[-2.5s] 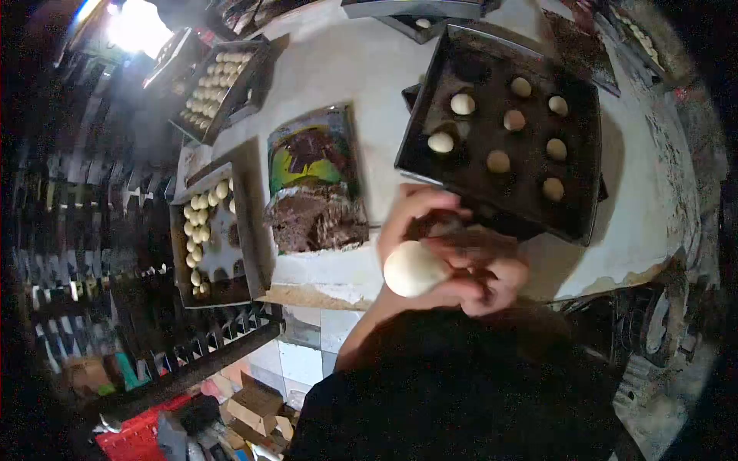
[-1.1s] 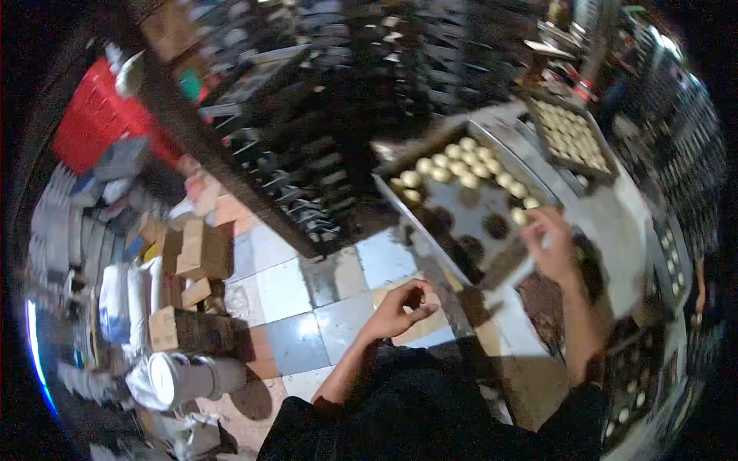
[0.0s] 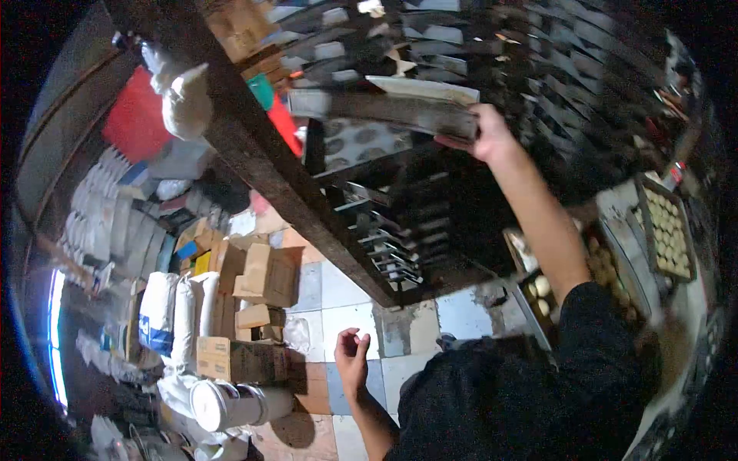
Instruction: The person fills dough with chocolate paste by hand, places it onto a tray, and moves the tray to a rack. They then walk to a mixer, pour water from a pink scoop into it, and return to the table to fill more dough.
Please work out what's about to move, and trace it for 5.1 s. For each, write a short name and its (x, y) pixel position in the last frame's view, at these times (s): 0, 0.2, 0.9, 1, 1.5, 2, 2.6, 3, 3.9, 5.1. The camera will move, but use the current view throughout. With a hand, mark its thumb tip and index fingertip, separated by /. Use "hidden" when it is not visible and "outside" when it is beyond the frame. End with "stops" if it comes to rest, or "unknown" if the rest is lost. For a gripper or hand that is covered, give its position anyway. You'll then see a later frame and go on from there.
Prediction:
dark metal baking tray: (386, 112) (496, 147) hidden hidden hidden hidden hidden hidden hidden hidden
pale dough ball: (622, 329) (622, 329) (622, 329) (622, 329) (622, 329) (624, 329) (654, 422) outside (583, 456) (629, 434)
left hand: (369, 337)/(360, 331) (400, 347)/(394, 339) (539, 394)/(538, 387) (565, 402)/(566, 396) (594, 435)/(595, 429) (620, 331)/(619, 322) (648, 432)/(656, 411) unknown
right hand: (466, 105)/(451, 105) (609, 228)/(589, 211) unknown

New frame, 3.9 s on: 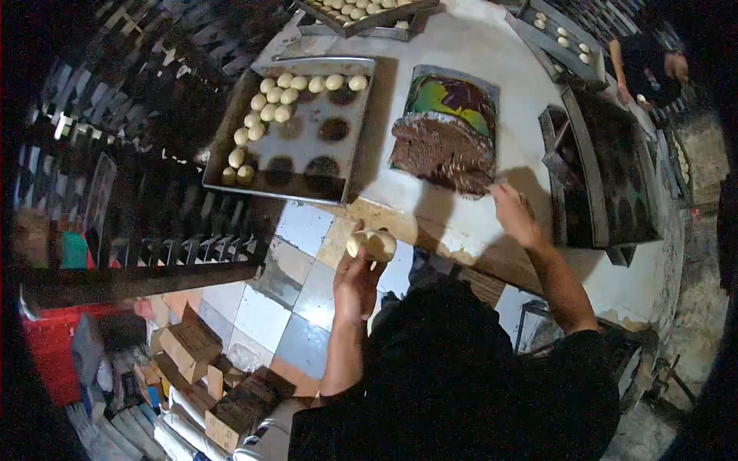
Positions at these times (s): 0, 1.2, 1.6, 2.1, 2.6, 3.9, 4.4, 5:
pale dough ball: (372, 244) (445, 164) (357, 271) (358, 337) (581, 242) hidden (602, 161) (602, 161)
pale dough ball: (246, 174) (246, 174) (246, 174) (246, 174) (246, 174) (246, 174) (249, 160) (526, 210)
left hand: (362, 247)/(366, 225) (443, 164)/(444, 151) (375, 296)/(349, 242) (393, 339)/(346, 317) (609, 269)/(599, 223) (336, 180)/(326, 169) (258, 165)/(244, 164) (525, 217)/(504, 188)
right hand: (501, 201)/(493, 186) (473, 165)/(467, 161) (384, 279)/(386, 267) (368, 369)/(368, 349) (602, 267)/(621, 251) (621, 142)/(623, 123) (512, 157)/(507, 143) (531, 233)/(533, 193)

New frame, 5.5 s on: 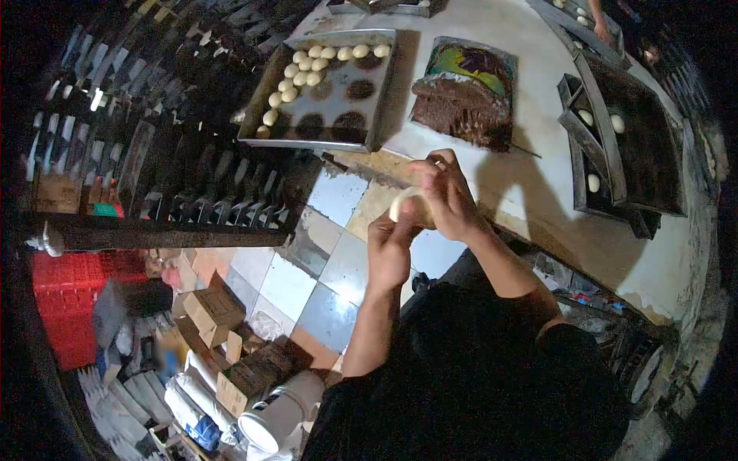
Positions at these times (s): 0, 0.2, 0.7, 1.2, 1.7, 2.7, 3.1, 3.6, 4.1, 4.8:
pale dough ball: (407, 207) (429, 228) (402, 157) (436, 110) (473, 109) (348, 257) (364, 270) (609, 174) (617, 157) hidden
metal fork: (517, 148) (517, 148) (500, 145) (488, 123) (482, 123) hidden hidden (514, 147) stops
left hand: (414, 201)/(426, 197) (423, 221)/(439, 221) (401, 156)/(406, 149) (429, 110)/(425, 108) (456, 100)/(467, 101) (342, 276)/(338, 249) (360, 284)/(358, 240) (651, 197)/(629, 125) (633, 160)/(626, 156) (404, 132)/(391, 127)
right hand: (430, 175)/(419, 170) (439, 190)/(424, 189) (516, 149)/(507, 136) (502, 128)/(498, 127) (506, 136)/(498, 119) (346, 267)/(348, 233) (375, 284)/(368, 259) (632, 185)/(645, 175) (651, 151)/(652, 132) (588, 72)/(585, 52)

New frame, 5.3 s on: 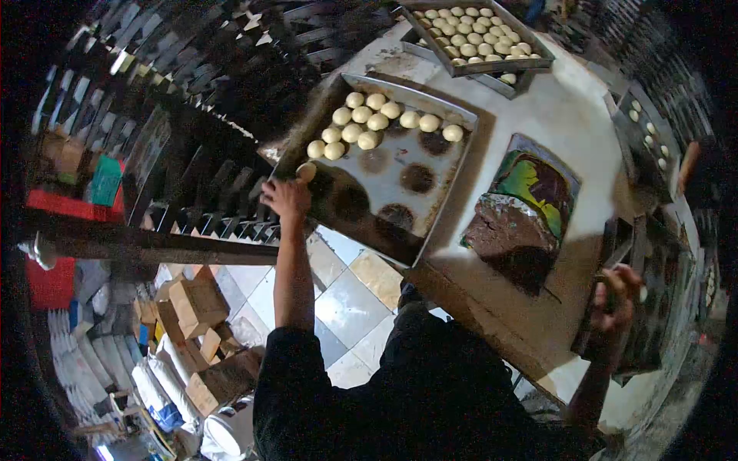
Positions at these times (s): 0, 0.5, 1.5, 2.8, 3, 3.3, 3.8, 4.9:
pale dough ball: (284, 184) (558, 308) (459, 370) (510, 274) (509, 301) (433, 367) (356, 452) (631, 374)
left hand: (302, 188)/(291, 182) (552, 333)/(545, 276) (444, 362)/(463, 359) (499, 267)/(508, 260) (497, 296)/(507, 279) (443, 378)/(421, 341) (366, 460)/(362, 453) (645, 371)/(639, 370)
right hand: (607, 287)/(611, 271) (551, 326)/(560, 300) (511, 323)/(512, 315) (551, 301)/(554, 287) (529, 313)/(529, 301) (438, 382)/(449, 369) outside/(368, 448) (641, 384)/(644, 376)

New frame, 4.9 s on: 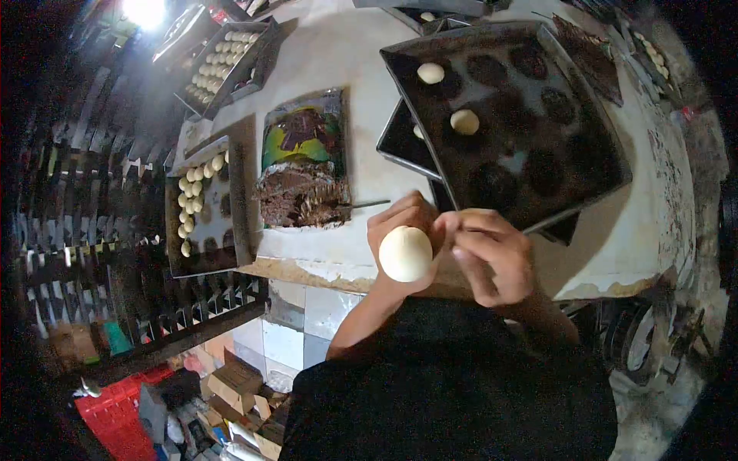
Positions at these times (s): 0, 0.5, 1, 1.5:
pale dough ball: (405, 254) (493, 187) hidden hidden
left hand: (463, 228)/(434, 236) (461, 267)/(451, 235) (310, 359)/(304, 354) outside
right hand: (460, 256)/(451, 240) (496, 201)/(494, 176) (349, 296)/(335, 246) (337, 346)/(337, 339)

